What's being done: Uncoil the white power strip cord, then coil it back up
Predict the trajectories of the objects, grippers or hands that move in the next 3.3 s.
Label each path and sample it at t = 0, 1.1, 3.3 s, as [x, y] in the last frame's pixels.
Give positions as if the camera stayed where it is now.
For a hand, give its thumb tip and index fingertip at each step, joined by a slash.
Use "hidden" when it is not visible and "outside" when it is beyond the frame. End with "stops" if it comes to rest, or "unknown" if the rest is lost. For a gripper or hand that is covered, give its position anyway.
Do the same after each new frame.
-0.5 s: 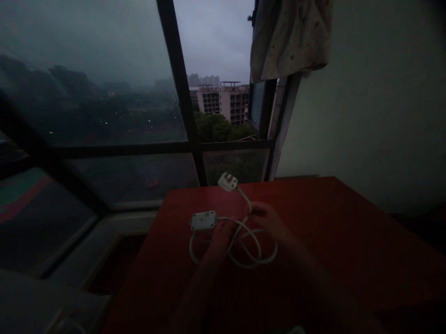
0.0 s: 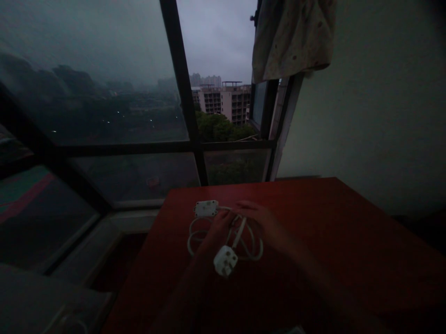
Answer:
white power strip with cord: [223, 232] [221, 231] [213, 236]
left hand: [237, 211]/[236, 217] [219, 205]/[222, 207] [201, 229]/[205, 229]
right hand: [243, 218]/[230, 213] [251, 240]/[237, 241] [257, 212]/[258, 208]

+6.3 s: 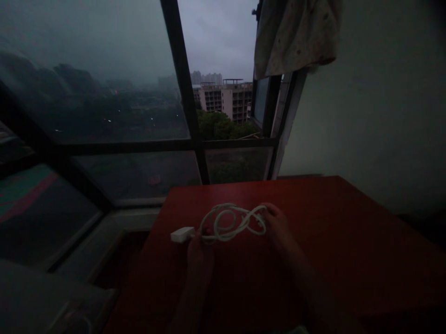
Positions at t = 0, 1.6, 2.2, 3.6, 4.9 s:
white power strip with cord: [222, 224] [226, 220] [227, 220] [237, 219] [237, 219]
right hand: [261, 209]/[258, 209] [248, 224]/[249, 210] [247, 223]/[249, 209] [247, 214]/[247, 212] [247, 213]/[248, 211]

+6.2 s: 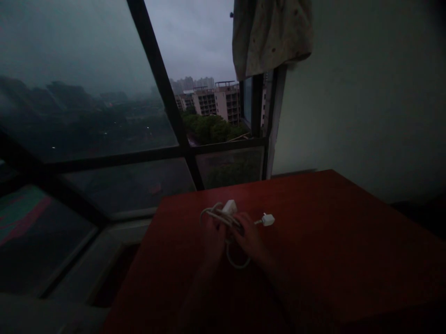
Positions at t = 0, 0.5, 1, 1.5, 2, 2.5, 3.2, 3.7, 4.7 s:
white power strip with cord: [229, 220] [220, 221] [221, 220] [214, 219] [218, 219] [215, 221] [216, 218] [214, 220] [215, 223]
left hand: [225, 220]/[223, 212] [203, 232]/[201, 224] [226, 236]/[220, 215] [196, 210]/[201, 208] [206, 213]/[209, 208] [205, 212]/[208, 209] [209, 217]/[213, 212] [206, 216]/[211, 210] [204, 217]/[207, 216]
right hand: [233, 228]/[230, 219] [249, 222]/[241, 216] [255, 222]/[249, 219] [251, 230]/[243, 224] [253, 209]/[262, 194] [227, 225]/[220, 210] [218, 220]/[219, 211] [219, 221]/[220, 209] [218, 218]/[221, 219]

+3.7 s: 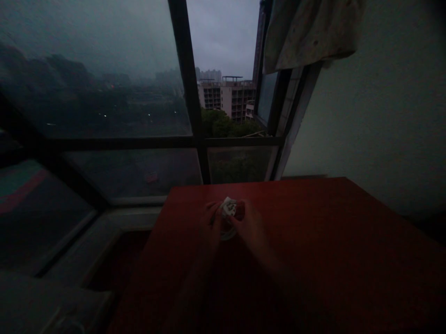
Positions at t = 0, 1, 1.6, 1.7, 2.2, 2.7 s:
white power strip with cord: [227, 214] [226, 217] [227, 219] [227, 218] [200, 202] [196, 198]
left hand: [220, 209]/[223, 204] [216, 210]/[218, 210] [213, 215]/[210, 205] [214, 219]/[212, 207] [193, 206]/[186, 199] [208, 208]/[206, 200]
right hand: [231, 216]/[233, 204] [230, 213]/[233, 215] [251, 221]/[249, 216] [247, 221]/[244, 217] [212, 199]/[212, 201] [240, 207]/[238, 206]

